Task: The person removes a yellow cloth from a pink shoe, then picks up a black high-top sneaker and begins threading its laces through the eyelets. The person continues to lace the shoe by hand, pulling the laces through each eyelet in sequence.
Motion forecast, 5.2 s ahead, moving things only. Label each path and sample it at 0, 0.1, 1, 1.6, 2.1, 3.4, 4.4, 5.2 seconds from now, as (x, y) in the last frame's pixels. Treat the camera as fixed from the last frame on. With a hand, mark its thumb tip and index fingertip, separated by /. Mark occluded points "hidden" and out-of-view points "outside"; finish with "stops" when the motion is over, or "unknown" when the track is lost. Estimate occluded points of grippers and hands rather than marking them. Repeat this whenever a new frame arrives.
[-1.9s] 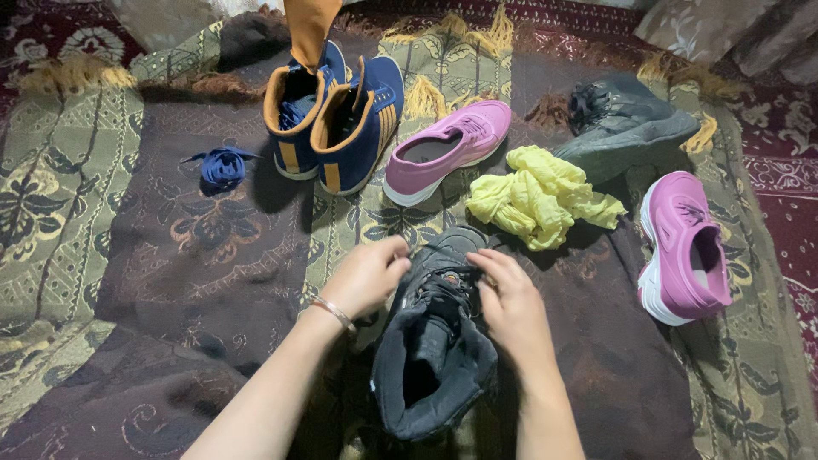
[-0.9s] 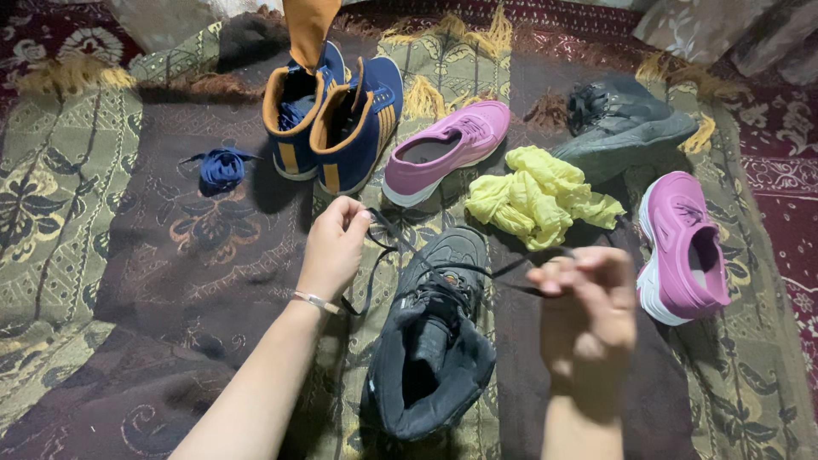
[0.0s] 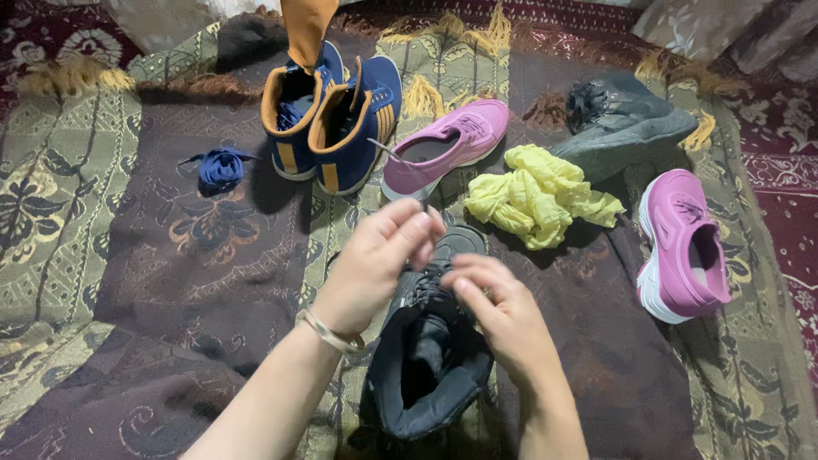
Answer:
black high-top sneaker: (432, 330) (432, 330) (432, 330) (412, 326) (388, 323) (391, 321) stops
black shoelace: (432, 266) (457, 261) (466, 273) (451, 280) (408, 277) (422, 282) stops
left hand: (433, 221)/(445, 240) (450, 250)/(455, 255) (463, 276)/(471, 261) (432, 309)/(436, 314) (386, 284)/(391, 296) (409, 291)/(410, 289) (410, 303)/(407, 295) (412, 306)/(408, 296)
right hand: (458, 282)/(444, 281) (471, 271)/(457, 263) (480, 272)/(481, 265) (466, 315)/(467, 303) (422, 321)/(415, 303) (418, 315)/(426, 306) (420, 317)/(427, 313) (435, 323)/(440, 320)

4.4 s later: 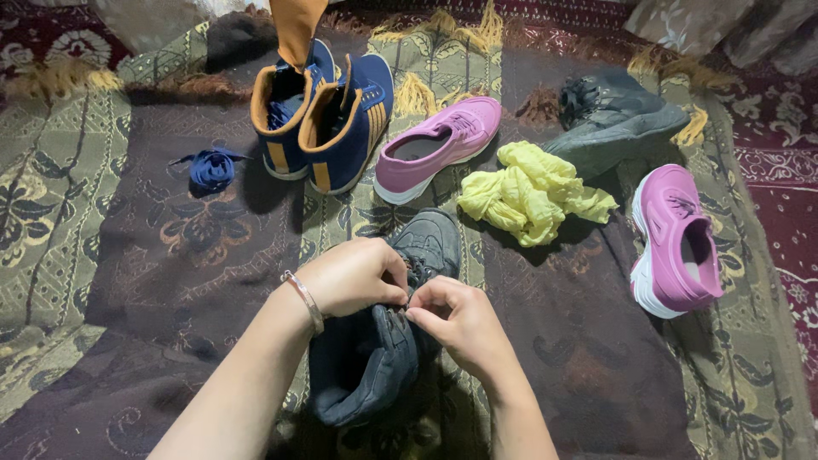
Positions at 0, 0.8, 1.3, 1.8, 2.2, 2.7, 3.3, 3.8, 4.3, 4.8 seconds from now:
black high-top sneaker: (383, 325) (385, 326) (389, 328) (414, 325) (414, 325) (414, 325) (414, 325) (414, 325) (418, 322) (422, 322)
black shoelace: (414, 281) (416, 284) (444, 266) (444, 261) (484, 236) (456, 259) (432, 281) (430, 285) (433, 285) (444, 282)
left hand: (400, 302)/(398, 294) (402, 305)/(399, 294) (430, 308)/(426, 292) (441, 233)/(461, 237) (431, 239)/(444, 202) (439, 259)/(450, 272) (386, 276)/(384, 273) (358, 265)/(374, 263) (377, 291)/(385, 287) (377, 292)/(387, 287)
right hand: (411, 315)/(417, 311) (426, 321)/(431, 318) (470, 285)/(463, 277) (445, 292)/(437, 293) (542, 258)/(518, 261) (476, 276)/(466, 256) (474, 285)/(467, 300) (477, 282)/(474, 298) (486, 278)/(481, 293) (539, 262)/(528, 268)

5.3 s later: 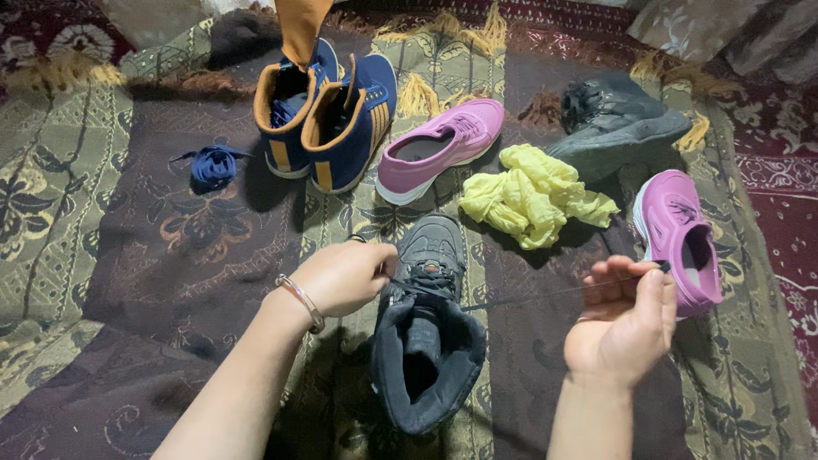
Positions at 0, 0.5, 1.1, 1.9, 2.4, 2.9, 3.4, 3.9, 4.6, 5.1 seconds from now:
black high-top sneaker: (428, 323) (426, 325) (426, 325) (426, 325) (426, 325) (426, 325) (426, 325) (426, 325) (437, 336) (471, 344)
black shoelace: (463, 302) (460, 302) (438, 274) (442, 275) (462, 237) (446, 269) (466, 252) (450, 270) (444, 289) (481, 301)
left hand: (383, 281)/(384, 276) (365, 265)/(365, 260) (410, 266)/(411, 258) (422, 261)/(421, 253) (382, 220)/(382, 223) (432, 267)/(424, 269) (407, 238)/(411, 239) (433, 266)/(436, 266) (428, 313)/(414, 318) (458, 342)/(465, 338)
right hand: (657, 275)/(639, 275) (648, 268)/(627, 272) (470, 275)/(463, 260) (472, 278)/(486, 232) (545, 252)/(546, 232) (454, 286)/(452, 272) (517, 266)/(515, 252) (469, 281)/(463, 267) (462, 286)/(463, 277) (500, 323)/(496, 320)

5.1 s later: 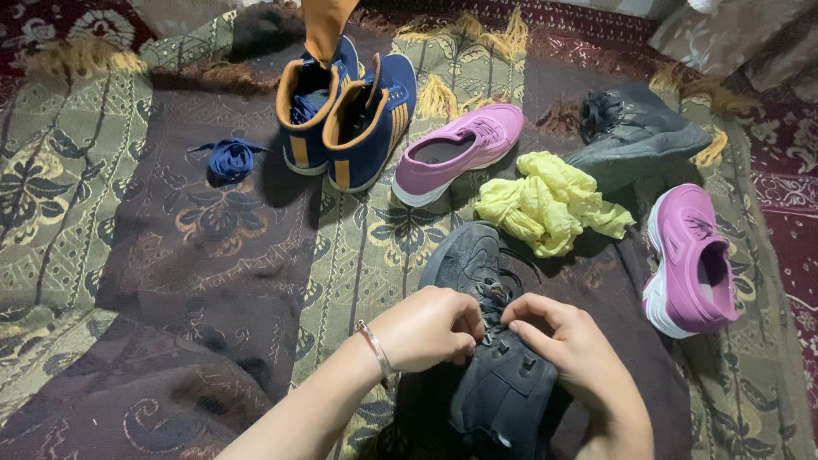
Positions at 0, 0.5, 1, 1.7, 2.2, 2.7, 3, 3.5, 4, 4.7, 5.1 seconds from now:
black shoelace: (493, 304) (495, 305) (500, 306) (491, 298) (485, 296) (478, 294) (476, 292) (479, 296) (489, 312) stops
left hand: (470, 345)/(476, 341) (477, 349)/(481, 328) (491, 347)/(478, 339) (482, 339)/(479, 330) (476, 336)/(468, 327) (473, 336)/(466, 324) (468, 336)/(465, 324) (469, 336)/(464, 323) (480, 346)/(470, 333) (473, 339)/(477, 329) (469, 332)/(469, 324)
right hand: (511, 327)/(506, 324) (514, 328)/(507, 319) (518, 335)/(516, 331) (497, 323)/(500, 325) (490, 322)/(490, 324) (480, 316)/(480, 314) (486, 322)/(479, 312) (483, 324)/(487, 318) (498, 336)/(501, 328) (489, 335)/(494, 329) (499, 330)/(505, 325)

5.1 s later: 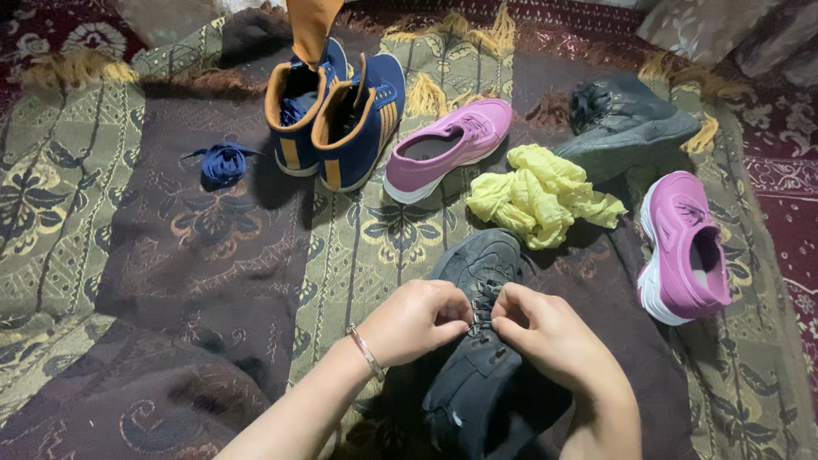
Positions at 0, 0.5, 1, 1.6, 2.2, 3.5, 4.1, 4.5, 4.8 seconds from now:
black high-top sneaker: (478, 345) (481, 347) (486, 348) (484, 348) (473, 342) (458, 328) (460, 328) stops
black shoelace: (483, 304) (486, 306) (492, 309) (491, 308) (466, 299) (445, 250) (465, 287) (466, 289) (451, 293)
left hand: (465, 328)/(465, 320) (472, 338)/(472, 327) (483, 341)/(479, 331) (482, 344)/(477, 332) (461, 290)/(453, 286) (416, 213)/(422, 183) (427, 304)/(430, 297) (427, 311)/(428, 306) (436, 312)/(431, 308)
right hand: (496, 325)/(503, 320) (495, 327)/(499, 323) (494, 334)/(501, 331) (494, 337)/(498, 333) (477, 324)/(472, 304) (533, 258)/(522, 243) (529, 260)/(524, 244) (525, 262)/(517, 248) (476, 297)/(462, 285)

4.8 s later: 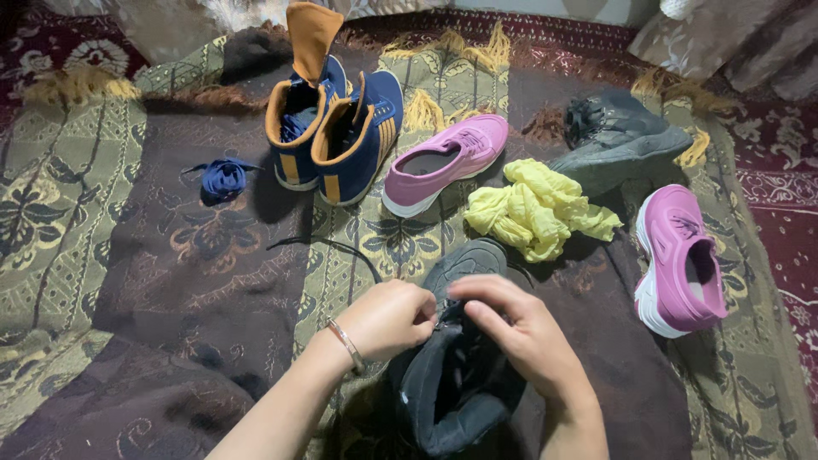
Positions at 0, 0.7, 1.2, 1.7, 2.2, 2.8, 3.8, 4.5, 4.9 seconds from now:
black shoelace: (447, 307) (454, 301) (457, 303) (459, 299) (456, 301) (460, 296) (492, 315) (455, 292) (466, 285)
left hand: (433, 325)/(427, 322) (415, 324)/(420, 314) (374, 268)/(383, 263) (411, 301)/(410, 299) (422, 317)/(418, 308) (424, 299)/(420, 296) (446, 319)/(447, 310) (469, 309)/(479, 301) (442, 259)/(452, 276)
right hand: (472, 311)/(458, 299) (495, 303)/(476, 292) (522, 290)/(507, 274) (511, 304)/(497, 300) (484, 357)/(486, 348) (502, 324)/(504, 317) (530, 305)/(532, 294) (472, 319)/(459, 262) (605, 290)/(641, 236)

